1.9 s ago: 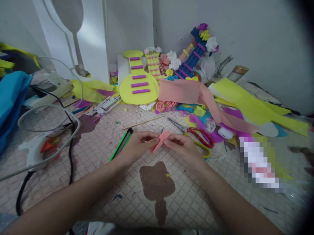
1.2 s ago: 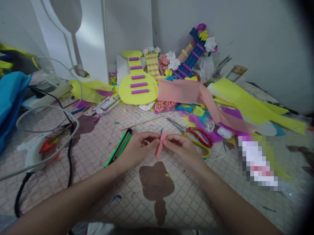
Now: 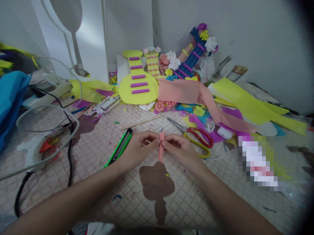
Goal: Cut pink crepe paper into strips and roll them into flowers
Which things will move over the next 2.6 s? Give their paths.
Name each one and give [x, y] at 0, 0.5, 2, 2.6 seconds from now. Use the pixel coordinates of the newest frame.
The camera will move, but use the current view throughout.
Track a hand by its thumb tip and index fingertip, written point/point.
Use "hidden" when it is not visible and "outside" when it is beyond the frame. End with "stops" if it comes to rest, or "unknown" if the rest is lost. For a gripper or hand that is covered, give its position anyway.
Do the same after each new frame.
folded pink crepe paper strip: [161, 145] [165, 139] [162, 137] [163, 137]
left hand: [160, 141]/[162, 143] [166, 146]/[164, 144] [161, 140]/[160, 135] [162, 140]/[165, 139]
right hand: [162, 143]/[162, 145] [166, 137]/[166, 140] [171, 135]/[171, 129] [169, 136]/[169, 133]

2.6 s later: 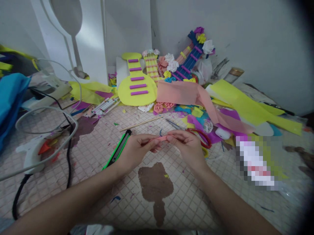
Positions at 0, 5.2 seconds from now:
folded pink crepe paper strip: [161, 138] [147, 127]
left hand: [160, 141]/[164, 140] [142, 129]/[144, 130]

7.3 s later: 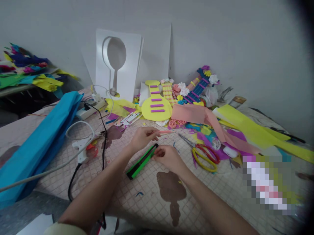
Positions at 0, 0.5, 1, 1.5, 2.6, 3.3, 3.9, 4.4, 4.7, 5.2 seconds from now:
folded pink crepe paper strip: [163, 132] [167, 133] [177, 148] [176, 148] [183, 149] [184, 147] [183, 147] [183, 147] [184, 148] [179, 148]
folded pink crepe paper strip: [157, 154] [172, 147] [179, 152] [178, 149] [184, 151] [187, 156] [184, 149] [184, 148] [184, 149] [180, 149]
left hand: [160, 133]/[160, 136] [163, 135]/[164, 137] [174, 150]/[176, 151] [173, 148]/[173, 149] [175, 150]/[179, 151] [175, 157]/[183, 155] [178, 152]/[183, 148] [176, 151]/[180, 144] [175, 150]/[180, 145] [174, 150]/[175, 142]
right hand: [153, 158]/[154, 156] [180, 149]/[178, 147] [179, 154]/[175, 147] [269, 163]/[262, 159] [180, 150]/[181, 147] [188, 146]/[187, 147] [183, 149]/[183, 147] [184, 149]/[183, 147] [183, 150]/[182, 147] [180, 153]/[181, 147]

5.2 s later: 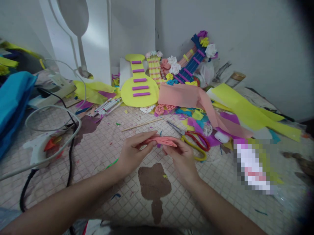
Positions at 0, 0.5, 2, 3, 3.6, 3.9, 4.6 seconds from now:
left hand: [156, 143]/[158, 134] [159, 147]/[158, 131] [159, 147]/[160, 141] [159, 148]/[161, 142] [158, 148]/[161, 142] [158, 150]/[160, 140] [160, 150]/[161, 144]

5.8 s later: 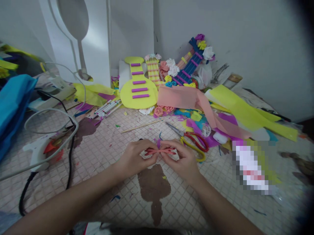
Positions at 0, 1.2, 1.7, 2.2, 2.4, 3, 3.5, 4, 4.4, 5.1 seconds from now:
folded pink crepe paper strip: [159, 151] [159, 148] [157, 144] [157, 144] [158, 144] [160, 144] [156, 144] [153, 142] [155, 143] [157, 145]
folded pink crepe paper strip: [160, 151] [159, 148] [158, 145] [158, 145] [159, 144] [161, 145] [156, 145] [154, 142] [156, 143] [158, 146]
clear plastic thread spool: [206, 130] hidden hidden [217, 115] [212, 114] [154, 136] [165, 140] [164, 138] [165, 139] [165, 141]
left hand: [156, 153]/[158, 152] [151, 151]/[153, 153] [151, 147]/[152, 150] [151, 148]/[151, 150] [153, 147]/[153, 150] [156, 149]/[153, 154] [154, 149]/[155, 151] [153, 145]/[153, 145] [154, 146]/[154, 146] [157, 149]/[156, 149]
right hand: [164, 153]/[160, 145] [200, 126]/[197, 131] [201, 129]/[204, 131] [212, 115]/[211, 116] [209, 112]/[209, 109] [165, 144]/[163, 133] [175, 141]/[175, 144] [181, 135]/[179, 137] [181, 133]/[178, 131] [174, 139]/[171, 138]

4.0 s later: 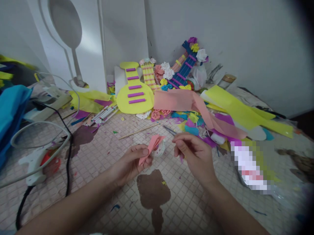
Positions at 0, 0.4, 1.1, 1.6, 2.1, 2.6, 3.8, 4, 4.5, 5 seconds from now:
folded pink crepe paper strip: [150, 149] [152, 150] [154, 152] [154, 152] [153, 152] [156, 152] [155, 147] [155, 149] [154, 153] [155, 154]
folded pink crepe paper strip: [151, 149] [153, 150] [155, 153] [154, 153] [154, 152] [156, 153] [156, 148] [156, 150] [155, 154] [156, 155]
clear plastic thread spool: [158, 148] [160, 148] [160, 150] [159, 149] [159, 149] [160, 150] [164, 161] [158, 168] stops
left hand: [150, 152]/[150, 152] [151, 153]/[152, 153] [154, 156]/[154, 156] [154, 155]/[154, 156] [153, 155]/[152, 156] [156, 157]/[155, 157] [154, 151]/[153, 154] [154, 153]/[154, 156] [154, 156]/[152, 160] [154, 158]/[153, 162]
right hand: [177, 141]/[176, 142] [178, 138]/[175, 136] [170, 145]/[168, 144] [170, 147]/[170, 150] [193, 126]/[194, 134] [169, 147]/[166, 144] [166, 151]/[165, 154] [159, 155]/[159, 160] [157, 155]/[167, 155] [158, 157]/[173, 157]

